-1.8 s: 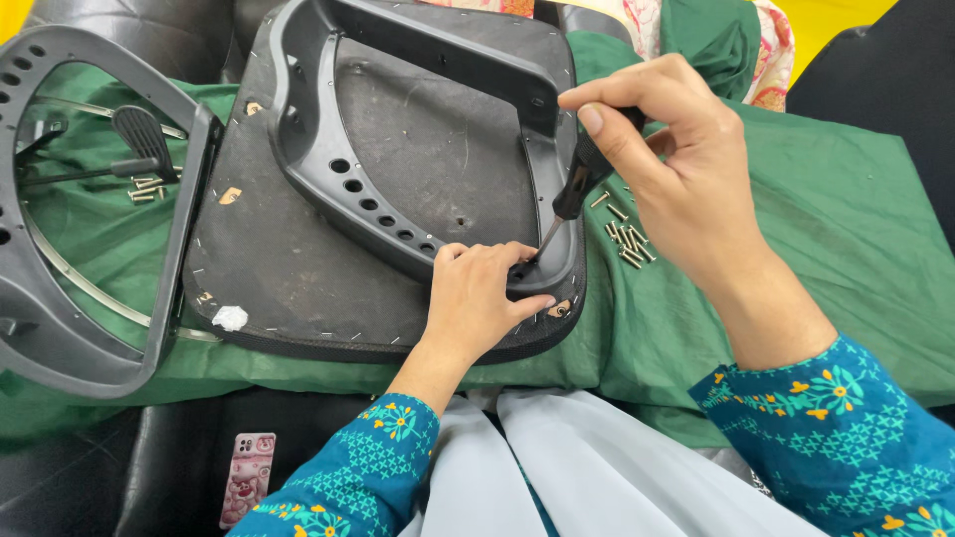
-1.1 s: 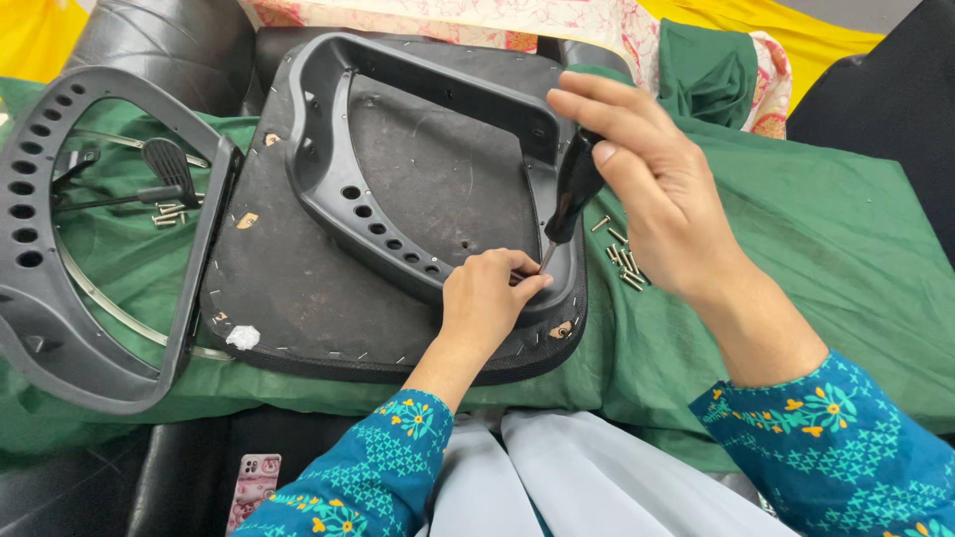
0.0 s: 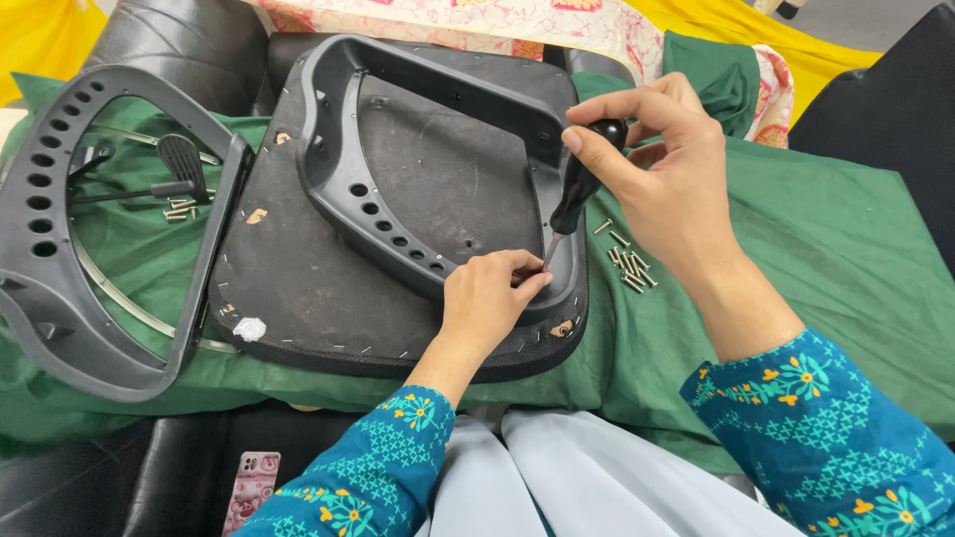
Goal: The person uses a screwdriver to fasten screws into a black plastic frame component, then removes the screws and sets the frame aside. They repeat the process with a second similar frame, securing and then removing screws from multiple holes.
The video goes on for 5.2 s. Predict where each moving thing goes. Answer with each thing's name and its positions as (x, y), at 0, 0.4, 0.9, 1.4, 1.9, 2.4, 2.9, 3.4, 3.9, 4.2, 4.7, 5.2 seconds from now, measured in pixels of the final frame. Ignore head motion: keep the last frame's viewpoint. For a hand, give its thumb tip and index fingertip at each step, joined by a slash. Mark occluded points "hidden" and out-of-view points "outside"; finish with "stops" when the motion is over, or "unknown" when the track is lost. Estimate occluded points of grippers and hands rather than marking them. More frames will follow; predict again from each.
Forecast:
black-handled screwdriver: (569, 207) (567, 202) (570, 207) (564, 204) (568, 204) (566, 204) (565, 200) (570, 199) (571, 203) (586, 205) (680, 164) (700, 246)
left hand: (549, 275)/(541, 271) (549, 272)/(539, 269) (548, 272)/(538, 269) (549, 271)/(538, 269) (548, 273)/(539, 274) (548, 272)/(541, 270) (546, 271)/(535, 269) (547, 274)/(537, 269) (564, 311)/(527, 281) stops
right hand: (568, 138)/(573, 112) (604, 136)/(573, 103) (568, 138)/(567, 111) (576, 141)/(562, 116) (597, 142)/(567, 109) (579, 131)/(560, 103) (579, 134)/(563, 117) (589, 140)/(571, 95) (564, 151)/(572, 116) (595, 142)/(609, 124) (736, 142)/(762, 141) (693, 245)/(688, 248)

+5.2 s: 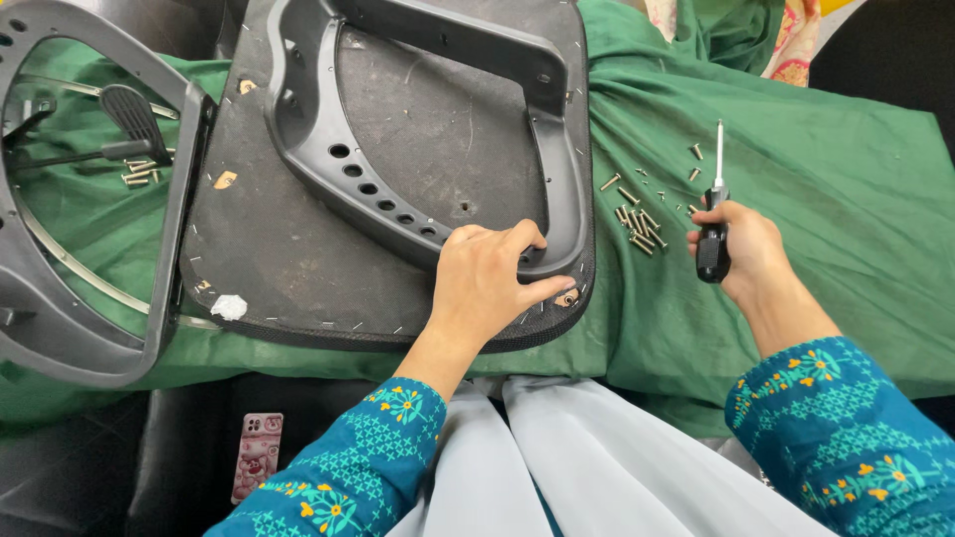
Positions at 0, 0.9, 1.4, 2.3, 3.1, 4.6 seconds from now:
black-handled screwdriver: (716, 206) (685, 174) (597, 143) (545, 189) (582, 110) (563, 117)
small silver screw: hidden hidden (569, 171) hidden (538, 195) (538, 195)
left hand: (572, 282)/(533, 250) (584, 303)/(513, 263) (575, 237)/(521, 204) (567, 245)/(529, 200) (564, 237)/(525, 196) (556, 233)/(535, 192)
right hand: (708, 205)/(702, 208) (663, 192)/(673, 197) (579, 176)/(586, 173) (549, 206)/(555, 196) (611, 143)/(611, 97) (551, 78)/outside

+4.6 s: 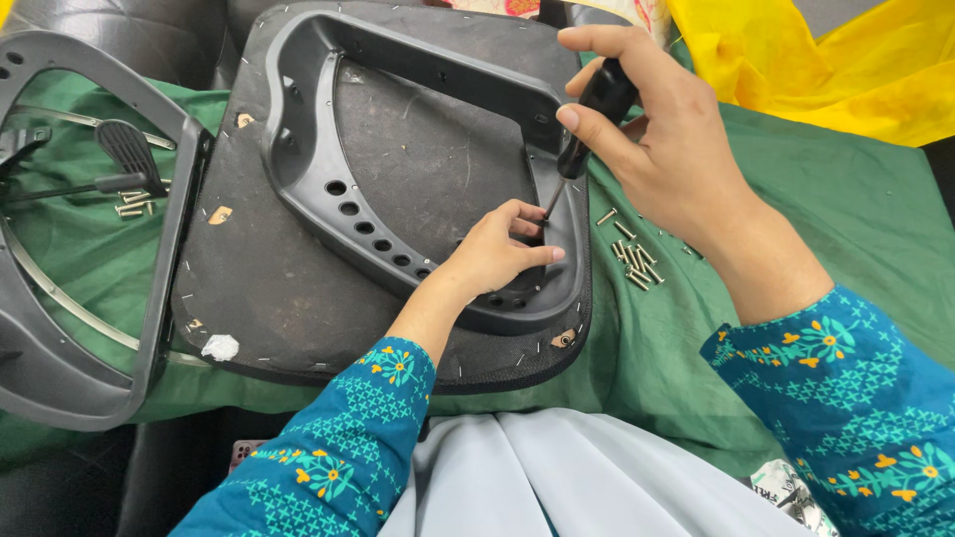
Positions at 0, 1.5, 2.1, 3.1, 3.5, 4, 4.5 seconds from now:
black-handled screwdriver: (576, 152) (565, 142) (568, 146) (550, 150) (550, 154) (558, 149) (555, 148)
right hand: (565, 114)/(571, 39) (568, 88)/(560, 23) (546, 76)/(572, 49) (557, 72)/(523, 53) (534, 78)/(525, 64) (546, 77)/(537, 54) (545, 78)/(527, 51)

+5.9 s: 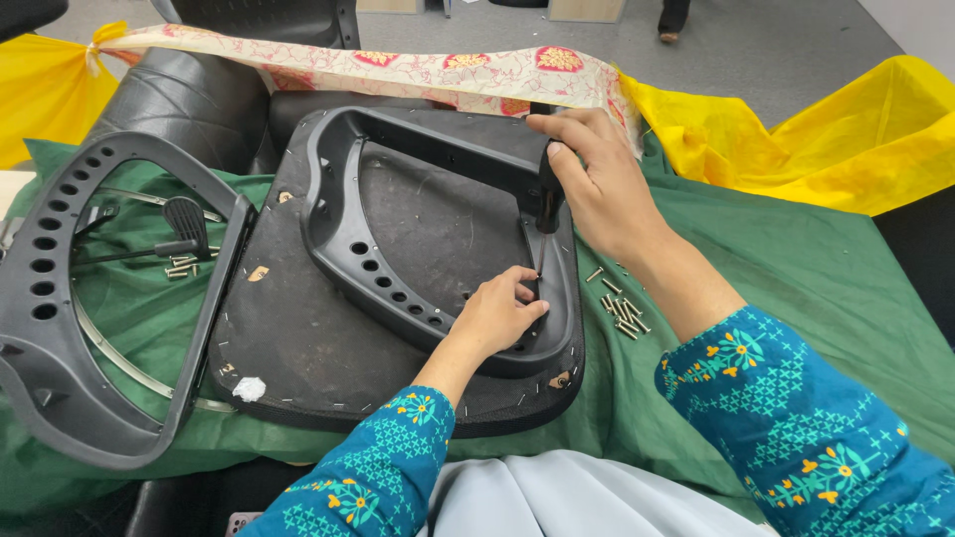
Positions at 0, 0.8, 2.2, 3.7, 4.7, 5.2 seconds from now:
black-handled screwdriver: (548, 209) (544, 209) (635, 204) (641, 265) (642, 244) (579, 195)
right hand: (554, 150)/(535, 121) (540, 154)/(521, 135) (676, 177)/(689, 179) (630, 281)/(636, 276) (631, 260)/(642, 264) (563, 218)/(569, 216)

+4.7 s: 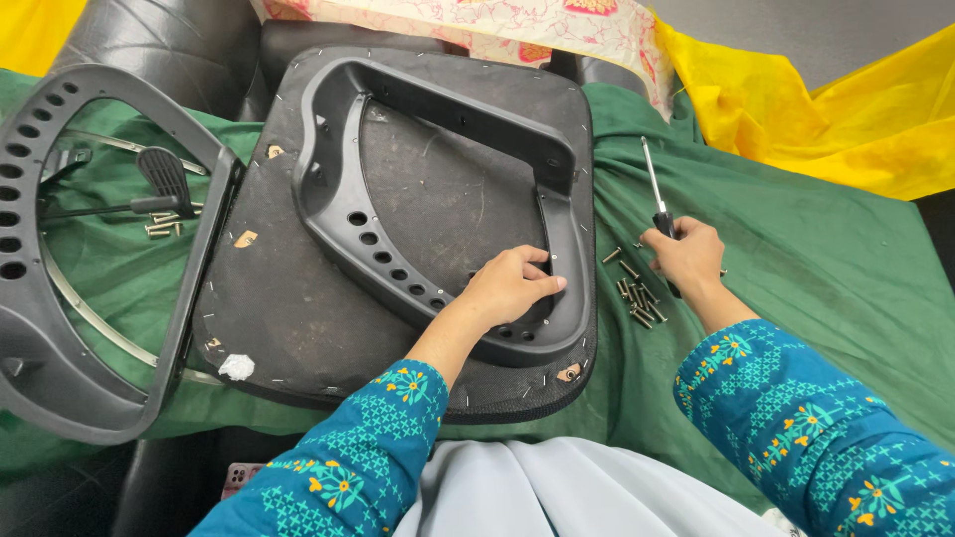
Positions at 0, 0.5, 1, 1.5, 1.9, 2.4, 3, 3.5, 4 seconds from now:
black-handled screwdriver: (662, 219) (603, 162) (541, 182) (533, 182) (532, 184) (533, 184) (536, 195) (559, 153) (587, 123)
small silver screw: hidden (576, 182) hidden hidden hidden hidden hidden (529, 178) (542, 176)
left hand: (560, 284)/(541, 256) (536, 239)/(523, 227) (535, 223)/(533, 215) (537, 230)/(537, 217) (538, 230)/(538, 217) (539, 230)/(537, 217) (536, 231)/(537, 218) (553, 262)/(540, 218) (554, 273)/(546, 241)
right hand: (648, 235)/(659, 240) (583, 187)/(589, 184) (541, 195)/(551, 184) (541, 195)/(548, 186) (540, 197)/(546, 187) (541, 198)/(547, 187) (538, 217)/(536, 197) (581, 162)/(587, 119) (585, 106)/(614, 49)

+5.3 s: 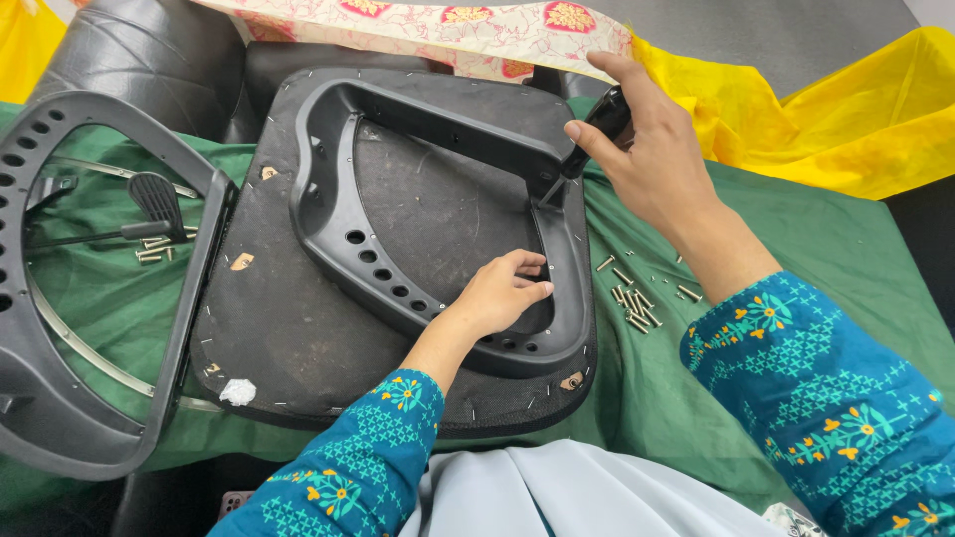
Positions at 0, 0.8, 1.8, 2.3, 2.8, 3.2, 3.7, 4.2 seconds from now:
black-handled screwdriver: (580, 154) (556, 150) (554, 146) (548, 143) stops
right hand: (574, 129)/(599, 59) (562, 92)/(550, 74) (568, 85)/(546, 58) (556, 91)/(532, 64) (551, 100)/(525, 81) (558, 108)/(524, 81) (545, 104)/(522, 75) (540, 105)/(520, 86)

